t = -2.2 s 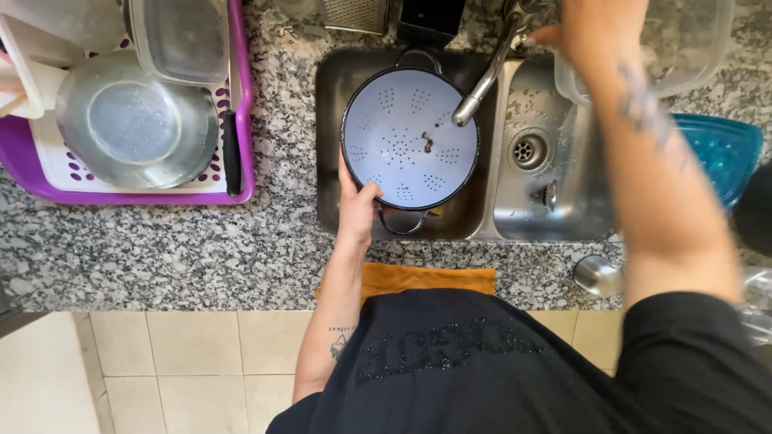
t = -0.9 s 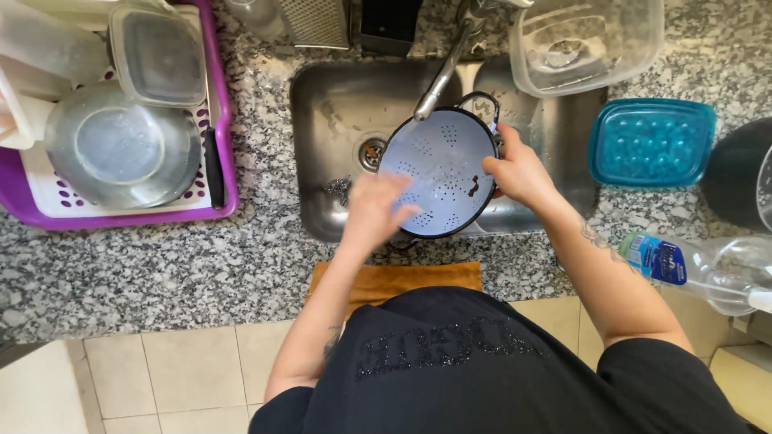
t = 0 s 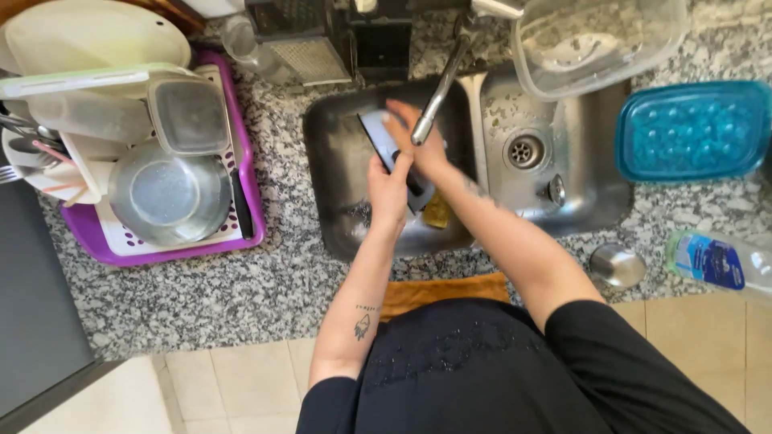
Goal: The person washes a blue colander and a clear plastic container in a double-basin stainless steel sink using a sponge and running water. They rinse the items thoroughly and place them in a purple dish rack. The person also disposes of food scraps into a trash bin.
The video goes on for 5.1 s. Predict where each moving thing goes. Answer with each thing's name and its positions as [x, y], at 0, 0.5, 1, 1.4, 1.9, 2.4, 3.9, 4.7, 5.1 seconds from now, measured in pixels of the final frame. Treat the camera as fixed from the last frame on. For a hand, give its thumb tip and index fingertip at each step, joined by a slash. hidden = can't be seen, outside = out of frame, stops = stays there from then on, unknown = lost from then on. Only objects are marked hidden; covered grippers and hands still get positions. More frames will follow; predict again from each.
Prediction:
blue colander: [393, 157] [381, 163] [374, 164] [379, 177] [403, 167] [373, 175] [296, 234] [157, 212] [152, 199]
left hand: [407, 150]/[398, 154] [366, 172]/[359, 176] [374, 188]/[354, 175] [377, 214]/[355, 184] [413, 218]/[397, 201] [402, 227]/[396, 197] [226, 280]/[243, 271] [74, 236]/[90, 236] [99, 217]/[97, 225]
right hand: [385, 119]/[385, 104] [417, 162]/[421, 144] [431, 166]/[427, 151] [411, 129]/[401, 130] [428, 119]/[428, 115] [377, 146]/[394, 128] [355, 214]/[361, 195] [183, 197]/[205, 194] [153, 193]/[186, 197]

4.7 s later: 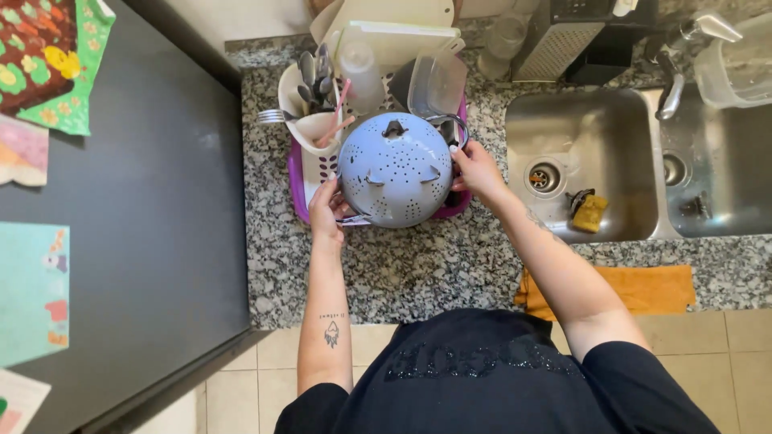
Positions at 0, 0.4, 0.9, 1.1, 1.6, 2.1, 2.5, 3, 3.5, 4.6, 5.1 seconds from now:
orange cloth: [627, 291] [627, 291] [605, 287] [576, 288] [374, 301] [471, 270] [491, 172] [498, 200] [654, 270] [740, 241] [736, 235]
left hand: [334, 176]/[337, 181] [331, 171]/[320, 181] [330, 221]/[313, 219] [338, 266]/[326, 265] [330, 339]/[323, 336] [377, 303]/[374, 293] [402, 285]/[400, 275] [444, 275]/[443, 269] [620, 293]/[613, 281] [553, 163]/[552, 169] [543, 171]/[542, 172]
right hand: [452, 146]/[456, 152] [435, 137]/[451, 148] [567, 291]/[541, 281] [547, 309]/[520, 310] [347, 320]/[323, 308] [453, 274]/[441, 249] [471, 148]/[469, 124] [488, 197]/[486, 169] [652, 283]/[646, 254] [721, 218]/[724, 202] [586, 179]/[584, 173]

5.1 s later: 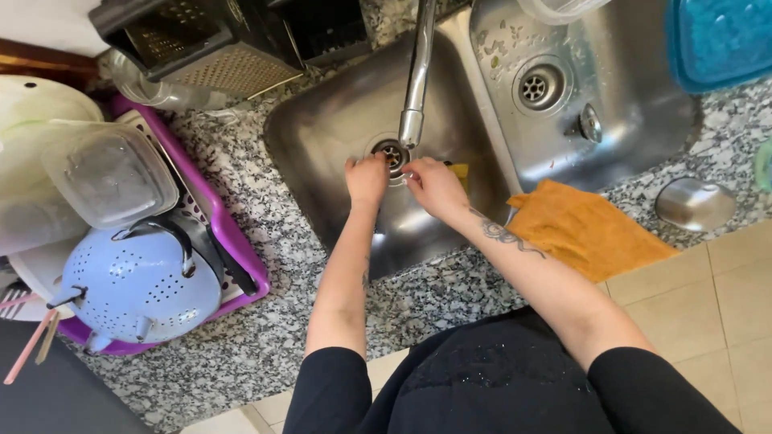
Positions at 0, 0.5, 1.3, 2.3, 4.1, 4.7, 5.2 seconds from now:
food scraps: hidden hidden hidden [412, 222] [412, 257] [420, 260] [431, 241]
left hand: [379, 160]/[379, 162] [446, 201]/[445, 189] [386, 163]/[381, 158] [404, 204]/[416, 202] [394, 250]/[411, 248] [412, 249]/[426, 250] [420, 221]/[433, 224]
right hand: [409, 181]/[405, 172] [441, 169]/[429, 169] [490, 193]/[484, 192] [531, 46]/[543, 26] [533, 61]/[525, 51] [528, 52]/[522, 34] [489, 64]/[469, 55]

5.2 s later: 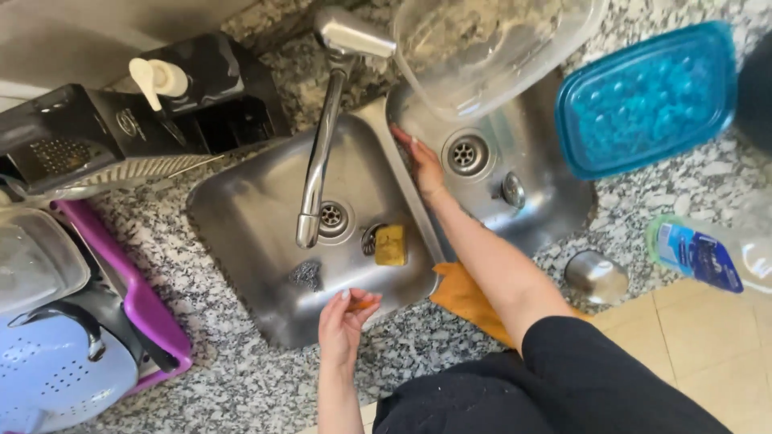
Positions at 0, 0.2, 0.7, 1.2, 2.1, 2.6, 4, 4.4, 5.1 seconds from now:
food scraps: [363, 303] [361, 227] [370, 147] [375, 167] [383, 188] [369, 199] [286, 308] [298, 309] [658, 367]
left hand: [347, 286]/[361, 289] [342, 215]/[354, 207] [343, 146]/[357, 128] [359, 152]/[363, 136] [369, 175]/[373, 160] [360, 203]/[358, 180] [271, 296]/[275, 285] [284, 293]/[286, 282] [667, 347]/[681, 347]
right hand: [414, 134]/[397, 124] [431, 121]/[403, 118] [432, 123]/[406, 122] [406, 151]/[391, 144] [398, 176]/[388, 160] [357, 272]/[340, 236] outside [393, 350]/[392, 331] outside

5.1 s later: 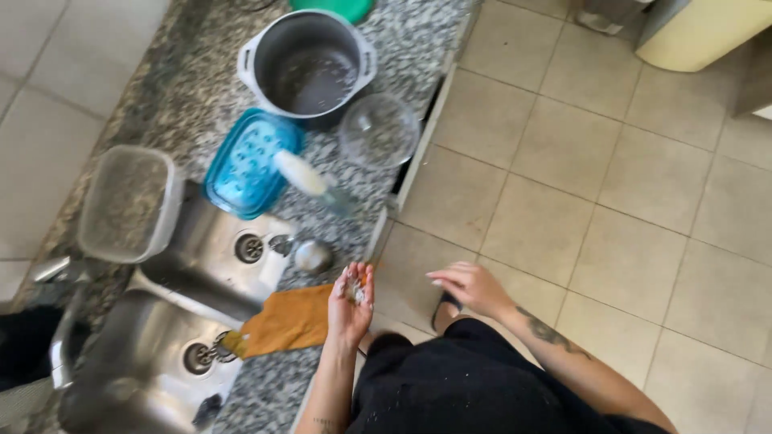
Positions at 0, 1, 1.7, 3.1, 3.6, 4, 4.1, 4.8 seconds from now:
food scraps: [356, 288] outside outside hidden hidden hidden hidden hidden
left hand: [347, 273]/[354, 266] outside outside outside outside [569, 51]/[567, 62] [578, 64]/[576, 76] [562, 49]/[556, 70]
right hand: [435, 283]/[427, 278] outside outside outside outside outside outside outside

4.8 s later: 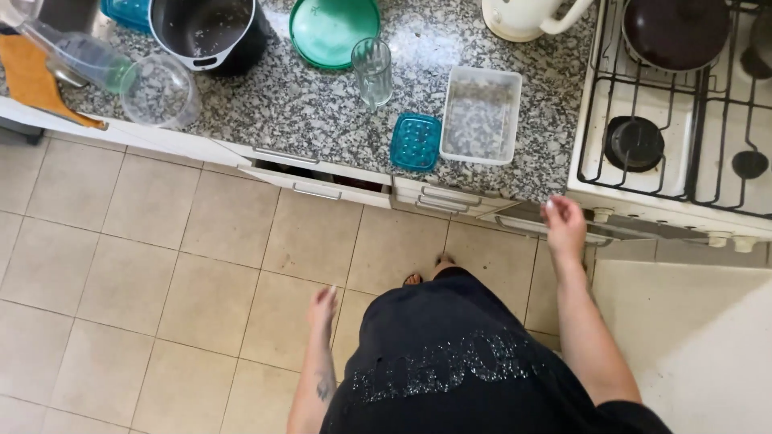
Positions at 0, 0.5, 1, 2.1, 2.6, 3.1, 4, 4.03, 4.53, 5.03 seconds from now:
small teal lid: [415, 142] [414, 146] [295, 241] outside outside outside outside stops
clear rectangular plastic container: [480, 116] [487, 119] [385, 89] outside outside outside outside stops
yellow sponge: hidden hidden hidden hidden hidden [5, 30] [5, 30] [5, 30] outside outside
left hand: [337, 286]/[327, 287] [402, 150]/[395, 172] [293, 259]/[296, 260] outside outside outside outside outside outside outside
right hand: [548, 204]/[552, 197] [509, 141]/[517, 130] [429, 56]/[415, 40] [0, 120]/outside outside outside outside outside outside outside

